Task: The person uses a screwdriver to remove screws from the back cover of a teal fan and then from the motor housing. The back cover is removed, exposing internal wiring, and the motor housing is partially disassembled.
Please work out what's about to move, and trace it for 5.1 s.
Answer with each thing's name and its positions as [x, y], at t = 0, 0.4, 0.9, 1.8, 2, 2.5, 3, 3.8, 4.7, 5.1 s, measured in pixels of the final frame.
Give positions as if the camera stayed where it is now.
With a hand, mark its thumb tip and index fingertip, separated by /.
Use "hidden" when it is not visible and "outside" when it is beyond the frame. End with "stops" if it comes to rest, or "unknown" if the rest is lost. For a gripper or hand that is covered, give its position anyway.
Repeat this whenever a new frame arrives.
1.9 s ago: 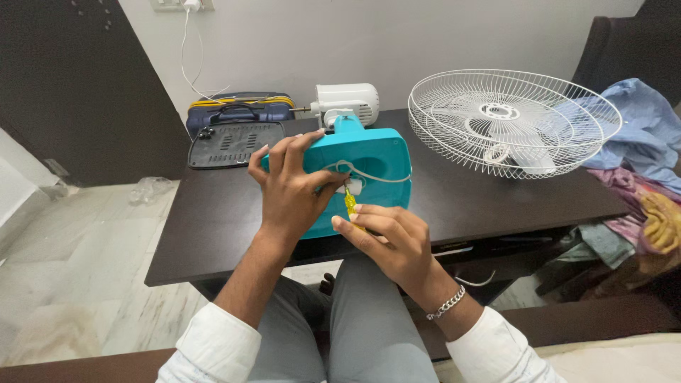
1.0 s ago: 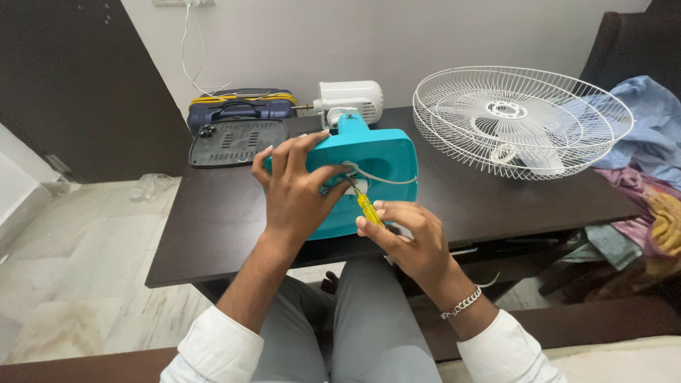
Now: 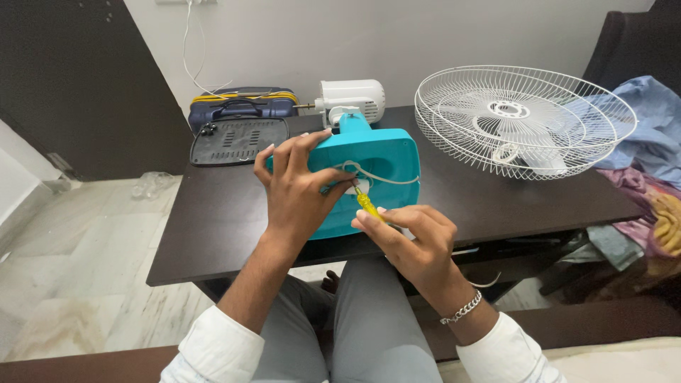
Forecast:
yellow-handled screwdriver: [366, 204] [366, 204] [364, 209] [366, 210] [364, 204] [355, 205] [359, 203] [360, 206] [352, 194] [355, 193]
right hand: [356, 228]/[360, 216] [356, 225]/[356, 214] [363, 218]/[370, 217] [359, 243]/[358, 218] [356, 226]/[362, 208] [350, 233]/[339, 225] [353, 233]/[351, 223] [352, 231]/[349, 226] [354, 254]/[360, 250] [360, 232]/[366, 240]

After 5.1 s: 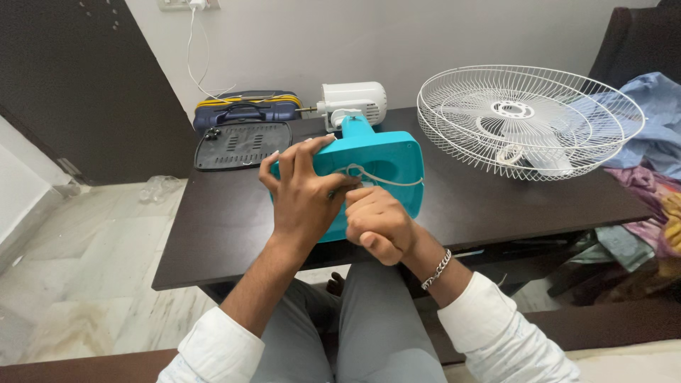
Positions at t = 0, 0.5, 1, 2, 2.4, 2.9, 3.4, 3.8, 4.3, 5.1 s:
right hand: [361, 236]/[368, 243] [362, 271]/[384, 250] [365, 265]/[363, 239] [368, 244]/[364, 227] [353, 256]/[362, 251] [363, 242]/[363, 229] [373, 246]/[379, 245] [371, 241]/[365, 222] [386, 247]/[381, 237] [370, 266]/[380, 252]

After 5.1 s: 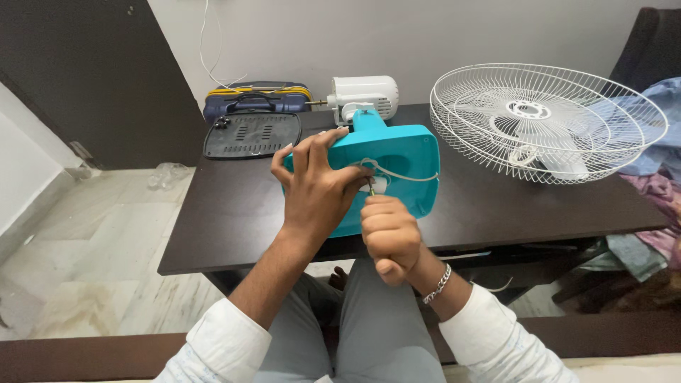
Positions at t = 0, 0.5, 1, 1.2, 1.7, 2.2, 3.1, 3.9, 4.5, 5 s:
yellow-handled screwdriver: [371, 191] [370, 194] [369, 197] [371, 192] [374, 209] [382, 208] stops
left hand: [367, 181]/[363, 181] [371, 181]/[362, 181] [371, 183]/[365, 182] [369, 183]/[365, 184] [369, 180]/[364, 178] [370, 186]/[364, 174] [371, 184]/[359, 179] [375, 182]/[369, 183] [372, 181]/[368, 180] [371, 183]/[366, 163]
right hand: [379, 267]/[388, 253] [358, 255]/[357, 240] [353, 275]/[375, 260] [351, 252]/[362, 246] [353, 254]/[372, 239] [376, 229]/[380, 226] [371, 227]/[379, 219] [368, 235]/[373, 227] [372, 236]/[379, 216] [378, 228]/[385, 229]

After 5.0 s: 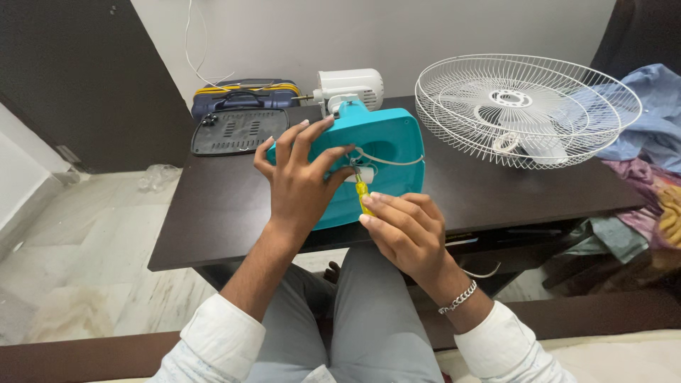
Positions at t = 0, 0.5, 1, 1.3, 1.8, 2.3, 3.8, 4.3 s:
yellow-handled screwdriver: [363, 196] [365, 197] [368, 196] [369, 201] [367, 201] [357, 202] [390, 224] [365, 190]
white cylindrical capacitor: [365, 174] [365, 174] [365, 174] [365, 174] [365, 174] [365, 174] [365, 174] [350, 176]
left hand: [354, 174]/[348, 154] [356, 172]/[346, 170] [360, 177]/[352, 154] [364, 208]/[376, 185] [360, 197]/[360, 192] [353, 197]/[359, 184] [343, 171]/[342, 161] [340, 173]/[340, 163]
right hand: [360, 218]/[366, 218] [361, 218]/[363, 209] [355, 227]/[362, 208] [361, 218]/[372, 210] [364, 220]/[371, 221] [356, 227]/[351, 223] [373, 213]/[381, 208] [348, 186]/[360, 165]

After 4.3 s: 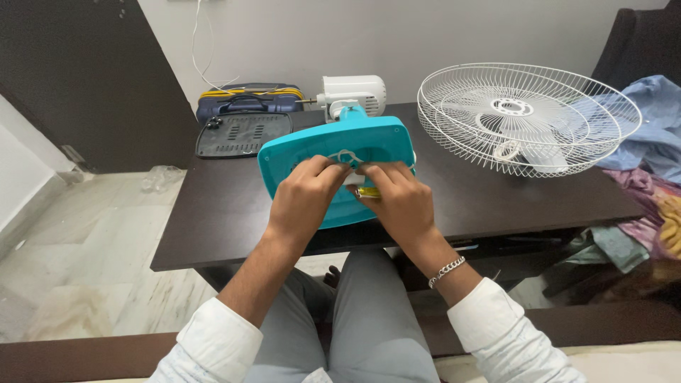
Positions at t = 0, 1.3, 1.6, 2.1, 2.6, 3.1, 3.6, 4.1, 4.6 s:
yellow-handled screwdriver: [368, 193] [365, 210] [371, 215] [373, 226] [370, 236] [363, 235] [329, 241] [362, 245] [401, 246]
white cylindrical capacitor: [354, 179] [332, 184] [332, 183] [337, 193] [334, 204] [329, 209] [294, 214] [339, 223] [384, 234]
black switch block with white buttons: [302, 178] [302, 178] [302, 178] [302, 178] [301, 176] [302, 186] [275, 212] [315, 220] [371, 221]
left hand: [343, 176]/[344, 166] [227, 153]/[225, 148] [235, 158]/[234, 155] [225, 135]/[225, 127] [317, 198]/[287, 155] [319, 199]/[295, 170] [288, 222]/[285, 192] [327, 237]/[329, 211] [375, 245]/[375, 202]
right hand: [351, 189]/[363, 168] [342, 202]/[354, 184] [346, 209]/[359, 189] [354, 219]/[359, 193] [350, 228]/[351, 206] [344, 228]/[342, 209] [311, 237]/[309, 214] [346, 248]/[356, 194] [368, 249]/[383, 207]

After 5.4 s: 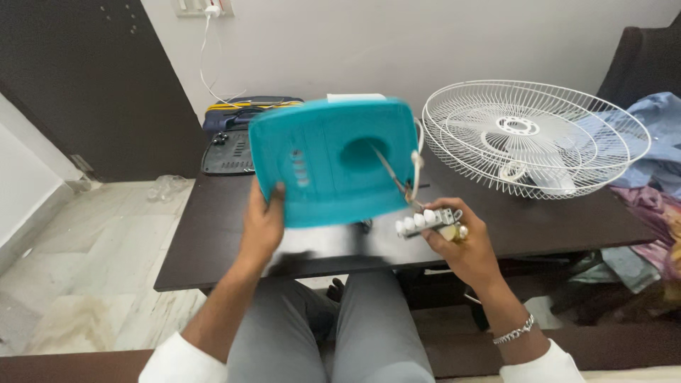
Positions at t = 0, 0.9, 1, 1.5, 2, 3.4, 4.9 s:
yellow-handled screwdriver: [460, 232] [442, 250] [431, 260] [381, 297] [316, 286] [300, 272] [455, 198]
teal fan body with white motor: [335, 160] [349, 126] [346, 132] [392, 170] [387, 203] [369, 206] [370, 193]
white cylindrical capacitor: [448, 232] [432, 250] [420, 259] hidden hidden [271, 269] hidden
black switch block with white buttons: [427, 222] [412, 239] [397, 248] [358, 280] [308, 271] [273, 234] [274, 220]
left hand: [282, 183]/[280, 166] [277, 125]/[280, 61] [284, 117]/[298, 47] [388, 97]/[426, 88] [446, 163]/[460, 141] [284, 255]/[286, 223] [295, 234]/[283, 192]
right hand: [421, 231]/[425, 210] [407, 248]/[413, 228] [398, 260]/[401, 237] [358, 289]/[373, 258] [296, 277]/[293, 265] [287, 290]/[287, 258] [416, 185]/[440, 195]

